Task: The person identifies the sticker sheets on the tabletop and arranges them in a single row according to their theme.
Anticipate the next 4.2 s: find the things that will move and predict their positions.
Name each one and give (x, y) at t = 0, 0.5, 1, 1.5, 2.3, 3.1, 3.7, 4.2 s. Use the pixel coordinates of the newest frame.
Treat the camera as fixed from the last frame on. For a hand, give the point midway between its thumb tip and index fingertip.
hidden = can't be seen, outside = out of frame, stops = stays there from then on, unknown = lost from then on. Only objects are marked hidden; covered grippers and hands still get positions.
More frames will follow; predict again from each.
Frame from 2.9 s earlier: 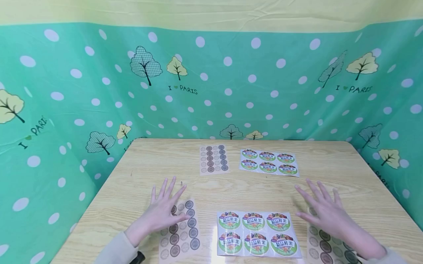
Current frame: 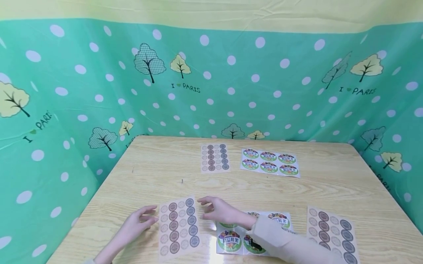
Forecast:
brown round-sticker sheet: (179, 227) (178, 227) (179, 227) (178, 226) (178, 224) (177, 213) (165, 201) (157, 196)
left hand: (153, 215) (153, 216) (152, 217) (150, 217) (157, 214) (154, 205) (146, 193) (138, 189)
right hand: (196, 211) (192, 217) (190, 220) (190, 220) (193, 215) (193, 208) (182, 199) (172, 195)

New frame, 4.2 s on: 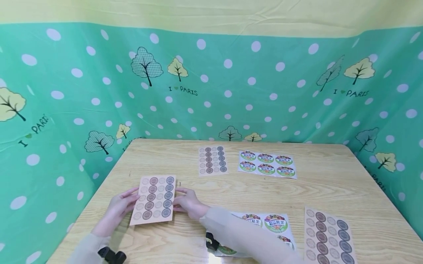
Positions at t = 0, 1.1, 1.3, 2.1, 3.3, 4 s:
brown round-sticker sheet: (155, 199) (144, 193) stops
left hand: (136, 192) (126, 189) (125, 189) (124, 190) (130, 183) (151, 175)
right hand: (170, 198) (157, 196) (156, 195) (156, 195) (160, 192) (182, 183)

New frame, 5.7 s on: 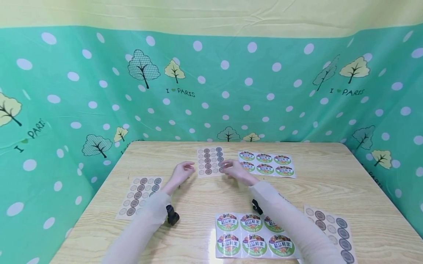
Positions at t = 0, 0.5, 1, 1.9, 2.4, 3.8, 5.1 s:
brown round-sticker sheet: (211, 161) (211, 161) (211, 161) (211, 161) (211, 161) (213, 164) (207, 170)
right hand: (219, 169) (220, 165) (220, 162) (220, 163) (219, 163) (225, 159) (220, 167)

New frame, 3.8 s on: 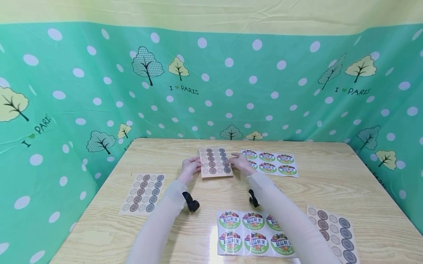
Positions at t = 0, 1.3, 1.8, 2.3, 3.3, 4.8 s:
brown round-sticker sheet: (215, 162) (210, 168) (205, 172) (199, 177) (186, 184) (177, 190)
left hand: (199, 161) (191, 167) (186, 171) (180, 175) (166, 181) (159, 189)
right hand: (228, 158) (222, 165) (218, 169) (213, 174) (200, 182) (191, 189)

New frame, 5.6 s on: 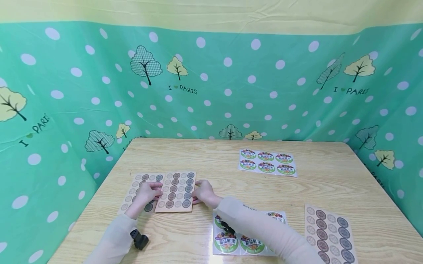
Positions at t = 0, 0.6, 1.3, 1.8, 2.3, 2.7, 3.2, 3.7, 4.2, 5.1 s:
left hand: (158, 190) (158, 190) (159, 186) (178, 184) (200, 182) (215, 182) (233, 182) (251, 184) (268, 190) (297, 203)
right hand: (190, 191) (190, 190) (191, 189) (200, 186) (225, 185) (244, 184) (268, 186) (287, 189) (305, 197) (333, 213)

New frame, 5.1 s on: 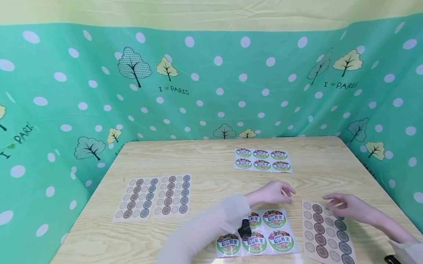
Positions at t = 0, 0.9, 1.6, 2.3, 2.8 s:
left hand: (293, 200) (304, 204) (306, 206) (305, 207) (305, 209)
right hand: (329, 207) (339, 211) (339, 216) (339, 221) (338, 220)

